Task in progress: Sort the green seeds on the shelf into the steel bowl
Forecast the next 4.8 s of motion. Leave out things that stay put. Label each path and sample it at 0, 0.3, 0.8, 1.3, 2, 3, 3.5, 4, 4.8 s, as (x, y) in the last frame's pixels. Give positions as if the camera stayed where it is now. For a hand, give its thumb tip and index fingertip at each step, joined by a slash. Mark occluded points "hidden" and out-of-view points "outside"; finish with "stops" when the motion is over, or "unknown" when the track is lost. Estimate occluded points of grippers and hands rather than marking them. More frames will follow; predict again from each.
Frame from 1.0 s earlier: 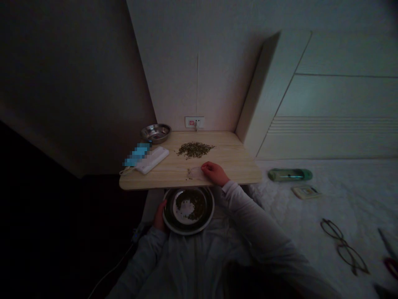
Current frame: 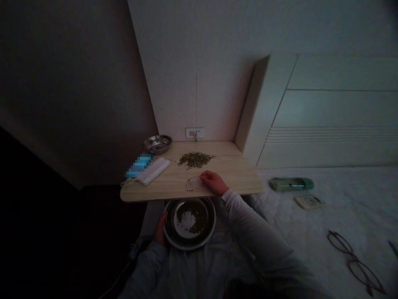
clear plastic scraper: (195, 183) (193, 183) (193, 185) (193, 185) (192, 186) (193, 187) (193, 188) (192, 188) (193, 191)

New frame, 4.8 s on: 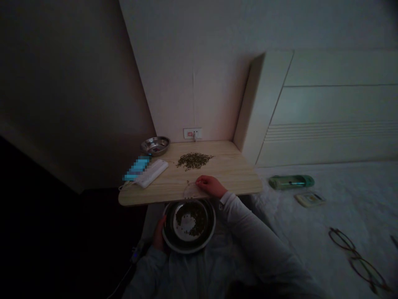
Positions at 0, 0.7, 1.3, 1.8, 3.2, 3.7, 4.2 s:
clear plastic scraper: (192, 190) (192, 187) (190, 188) (195, 176) (195, 175) (197, 178) (196, 179)
right hand: (197, 181)/(196, 182) (198, 180)/(197, 180) (197, 182)/(196, 183) (202, 171)/(202, 172) (202, 171)/(201, 172) (204, 174)/(204, 175) (203, 175)/(203, 176)

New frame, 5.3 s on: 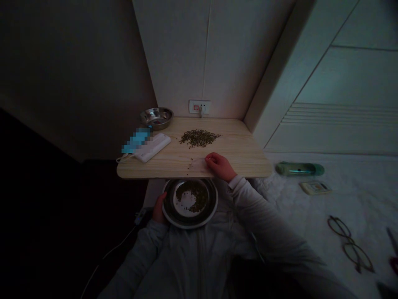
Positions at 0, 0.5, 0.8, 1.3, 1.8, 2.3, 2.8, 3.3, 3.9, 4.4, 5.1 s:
clear plastic scraper: (198, 164) (199, 165) (198, 166) (198, 167) (196, 169) (198, 163) (203, 159) (201, 155) (196, 156) (197, 157) (195, 160)
right hand: (207, 160)/(206, 161) (207, 161)/(206, 162) (207, 161)/(206, 163) (205, 163)/(204, 164) (203, 165)/(202, 166) (205, 160)/(205, 161) (213, 157)/(212, 157) (210, 152)/(208, 152) (206, 156)/(203, 154) (207, 155)/(204, 154) (204, 159)/(202, 158)

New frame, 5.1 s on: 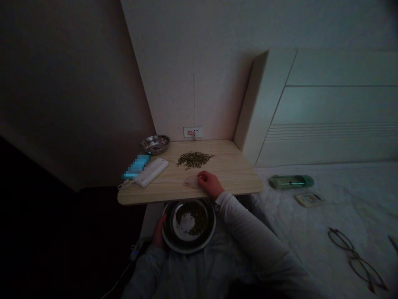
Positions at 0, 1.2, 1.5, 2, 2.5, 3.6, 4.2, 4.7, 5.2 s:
clear plastic scraper: (192, 181) (193, 176) (191, 178) (190, 181) (191, 180) (190, 184) (188, 188) stops

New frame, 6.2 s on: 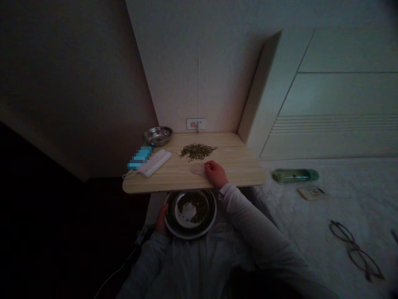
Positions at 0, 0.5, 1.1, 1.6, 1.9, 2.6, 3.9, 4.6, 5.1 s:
clear plastic scraper: (198, 169) (196, 170) (190, 170) (200, 168) (203, 167) (209, 166) (214, 163) (210, 164) (207, 167)
right hand: (206, 167)/(205, 166) (204, 168)/(203, 168) (196, 169)/(200, 172) (204, 167)/(208, 172) (207, 166)/(211, 172) (214, 165)/(218, 170) (221, 161)/(221, 164) (217, 163)/(217, 166) (213, 166)/(214, 168)

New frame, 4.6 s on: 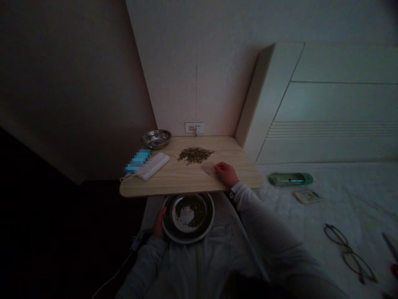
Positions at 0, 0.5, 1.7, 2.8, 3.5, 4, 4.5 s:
clear plastic scraper: (208, 168) (205, 170) (198, 174) (201, 172) (199, 175) (197, 178) (196, 182)
right hand: (215, 167)/(215, 169) (211, 169)/(211, 172) (206, 174)/(206, 176) (208, 169)/(207, 172) (207, 172)/(206, 175) (205, 174)/(205, 176) (203, 178)/(203, 180)

